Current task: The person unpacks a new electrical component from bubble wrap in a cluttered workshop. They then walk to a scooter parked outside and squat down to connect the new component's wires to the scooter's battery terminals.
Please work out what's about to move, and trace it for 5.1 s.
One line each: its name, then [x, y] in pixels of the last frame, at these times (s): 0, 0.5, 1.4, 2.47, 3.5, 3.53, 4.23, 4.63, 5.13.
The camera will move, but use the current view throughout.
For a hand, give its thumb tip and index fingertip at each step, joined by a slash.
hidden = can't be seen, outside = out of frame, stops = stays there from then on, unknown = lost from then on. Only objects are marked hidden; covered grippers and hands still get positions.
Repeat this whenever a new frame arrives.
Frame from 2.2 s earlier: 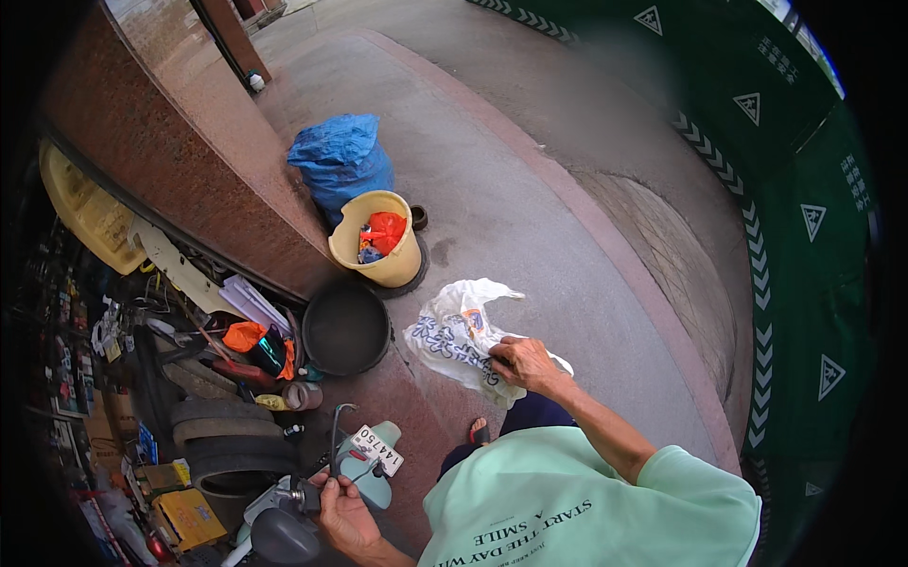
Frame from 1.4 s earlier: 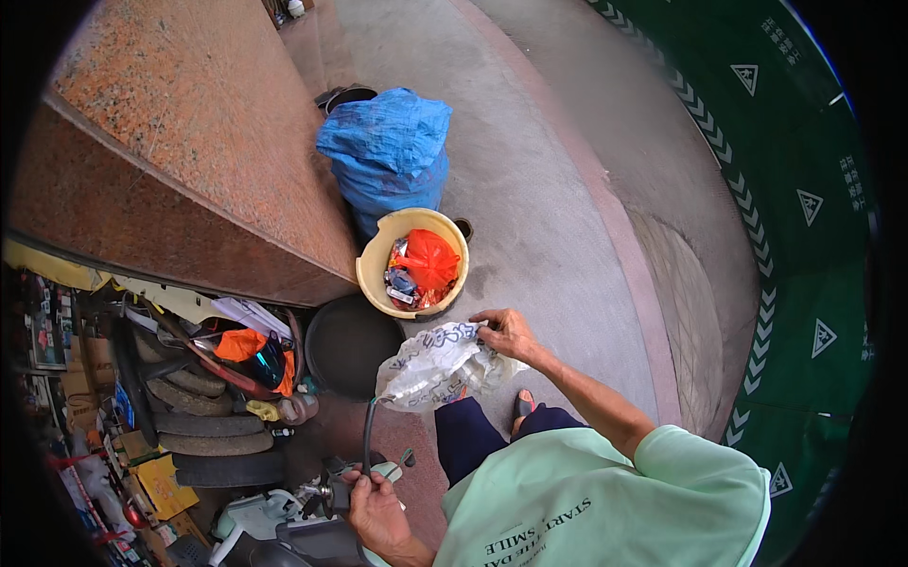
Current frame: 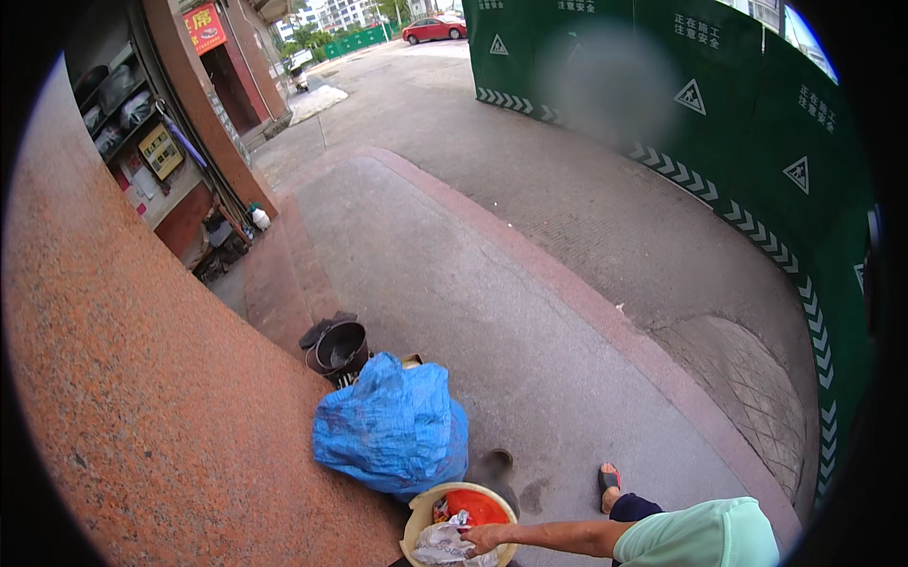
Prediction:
black headlight bulb socket with wires: hidden [569, 486] [358, 179] [242, 175] [164, 242] [161, 244] [111, 307] [102, 337] [94, 369]
left hand: outside [589, 477]/[575, 469] [371, 182]/[373, 181] [253, 171]/[249, 175] [163, 236]/[165, 243] [162, 236]/[162, 243] [107, 298]/[110, 299] [98, 340]/[100, 343] [92, 372]/[93, 375]
right hand: [467, 557]/[461, 539] [606, 422]/[601, 431] [376, 140]/[370, 155] [250, 149]/[248, 160] [168, 236]/[168, 238] [167, 239]/[166, 240] [121, 308]/[114, 309] [103, 338]/[104, 341] [92, 378]/[94, 381]

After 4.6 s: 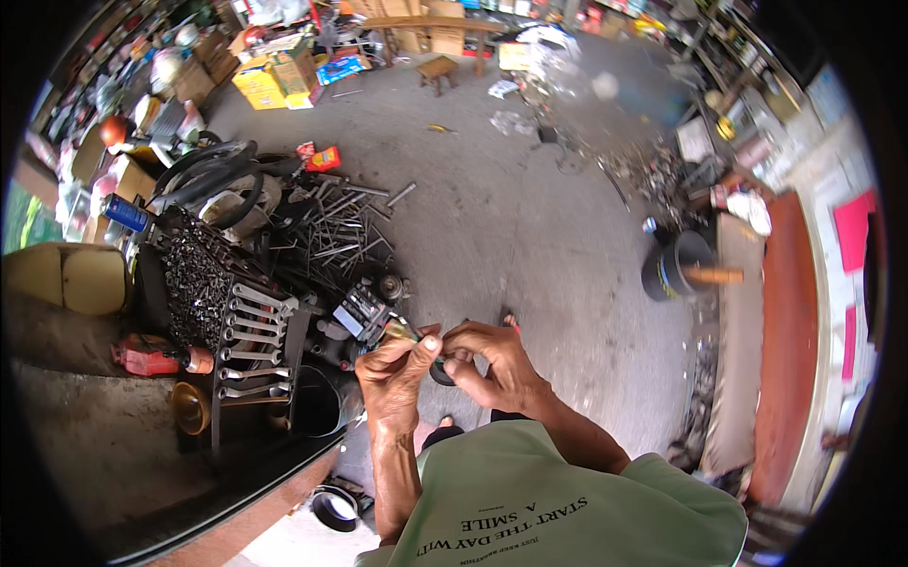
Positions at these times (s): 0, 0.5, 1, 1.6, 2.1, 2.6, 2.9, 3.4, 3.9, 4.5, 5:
black headlight bulb socket with wires: [441, 367] [435, 219] [362, 191] [345, 180] [379, 245] [379, 265] [382, 271] [385, 280] [386, 286] stops
left hand: [436, 343]/[434, 340] [409, 215]/[403, 213] [337, 209]/[336, 204] [348, 200]/[338, 210] [383, 245]/[382, 252] [383, 265]/[383, 273] [385, 288]/[384, 288] [387, 300]/[386, 302] [385, 311]/[384, 310] stops
right hand: [450, 360]/[446, 353] [388, 209]/[382, 214] [329, 176]/[329, 186] [317, 201]/[323, 207] [369, 248]/[373, 251] [372, 264]/[373, 263] [368, 274]/[369, 274] [364, 285]/[366, 285] stops

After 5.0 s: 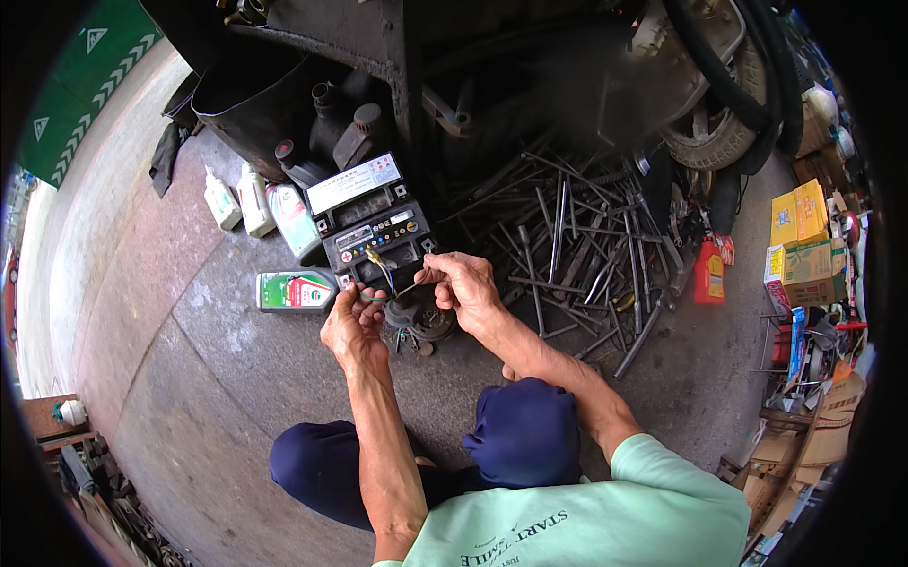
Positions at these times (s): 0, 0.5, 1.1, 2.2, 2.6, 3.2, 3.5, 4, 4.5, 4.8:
black headlight bulb socket with wires: [402, 312] [402, 311] [410, 327] [410, 322] [419, 316] [422, 316] [419, 315] [405, 304] stops
left hand: [346, 285]/[355, 287] [346, 286]/[355, 288] [359, 289]/[374, 287] [369, 281]/[362, 275] [381, 288]/[381, 286] [367, 290]/[373, 287] [358, 288]/[364, 285] [349, 285]/[353, 282] stops
right hand: [429, 256]/[429, 267] [426, 255]/[426, 268] [426, 307]/[396, 266] [406, 309]/[414, 315] [428, 319]/[429, 304] [449, 265]/[442, 265] [440, 256]/[439, 257] [437, 248]/[435, 253] stops

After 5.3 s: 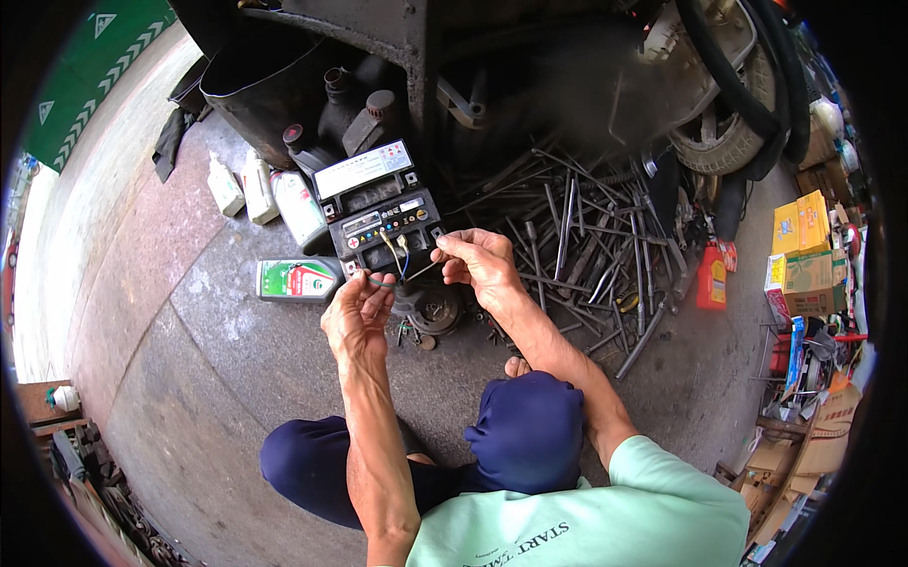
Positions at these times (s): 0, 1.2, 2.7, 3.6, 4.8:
black headlight bulb socket with wires: [407, 296] [406, 313] [416, 322] [423, 314] [429, 333]
left hand: [357, 274]/[360, 273] [367, 271]/[371, 269] [397, 281]/[403, 272] [402, 293]/[401, 290] [415, 310]/[421, 310]
right hand: [442, 237]/[445, 243] [402, 270]/[395, 260] [416, 295]/[415, 295] [425, 270]/[408, 268] [421, 291]/[406, 289]

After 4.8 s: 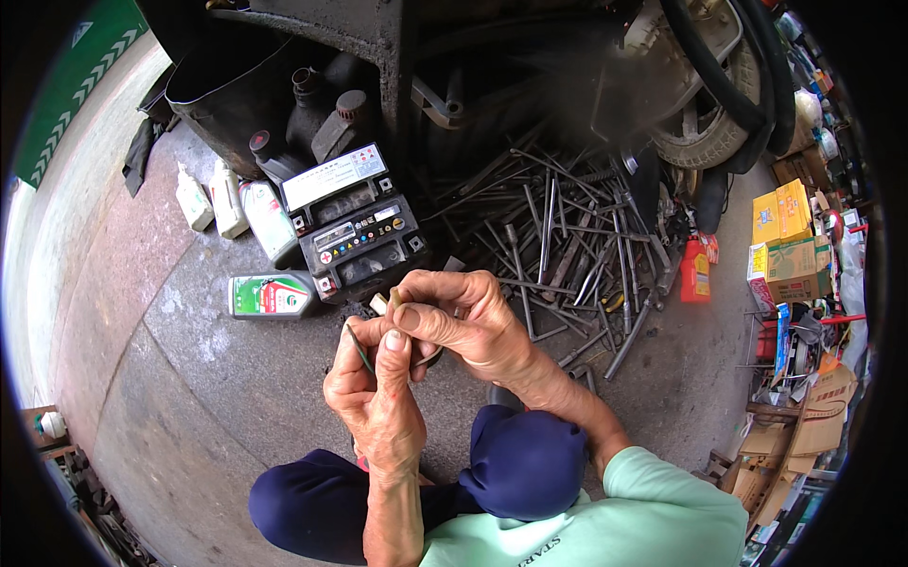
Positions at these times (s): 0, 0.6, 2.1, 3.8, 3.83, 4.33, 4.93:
black headlight bulb socket with wires: [416, 359] [417, 354] [398, 333] [421, 335] stops
left hand: [398, 334]/[405, 333] [397, 340]/[405, 333] [411, 341]/[402, 326] [423, 345]/[419, 342] [425, 345]/[420, 343] [442, 347]/[433, 338] [423, 346]/[421, 329]
right hand: [404, 312]/[386, 310] [417, 304]/[396, 309] [411, 355]/[400, 328] [443, 335]/[434, 322] [443, 336]/[434, 322] [445, 339]/[437, 317] [439, 344]/[432, 314]

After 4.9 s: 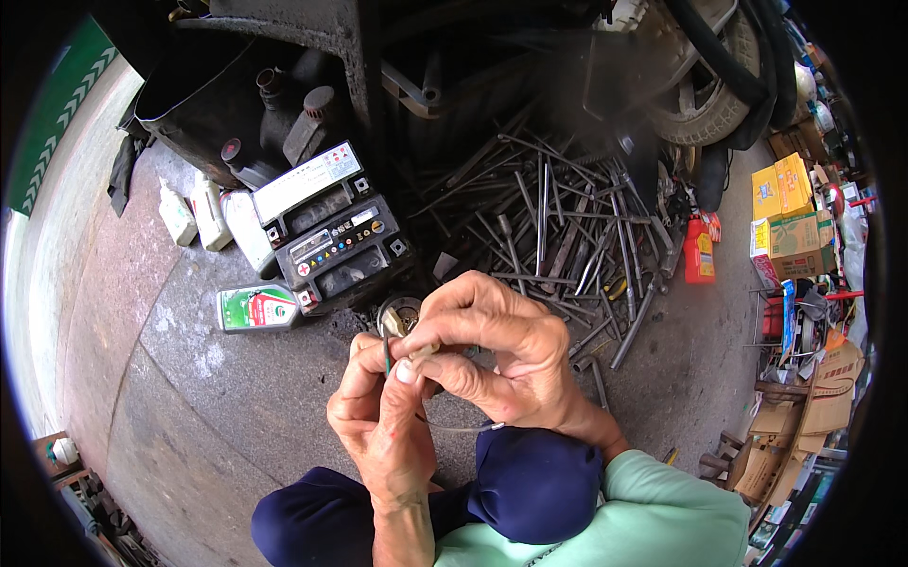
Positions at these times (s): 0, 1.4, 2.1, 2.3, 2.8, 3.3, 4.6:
black headlight bulb socket with wires: [406, 357] [432, 361] [433, 364] [434, 365] [427, 364] [453, 356] [446, 360]
left hand: [405, 369]/[402, 351] [396, 337]/[416, 327] [418, 344]/[426, 340] [416, 346]/[424, 340] [419, 359]/[421, 329] [443, 359]/[446, 335] [465, 375]/[456, 359]
right hand: [420, 371]/[409, 339] [426, 306]/[404, 293] [435, 324]/[431, 308] [432, 332]/[437, 316] [443, 334]/[429, 319] [469, 352]/[483, 335] [455, 372]/[460, 348]

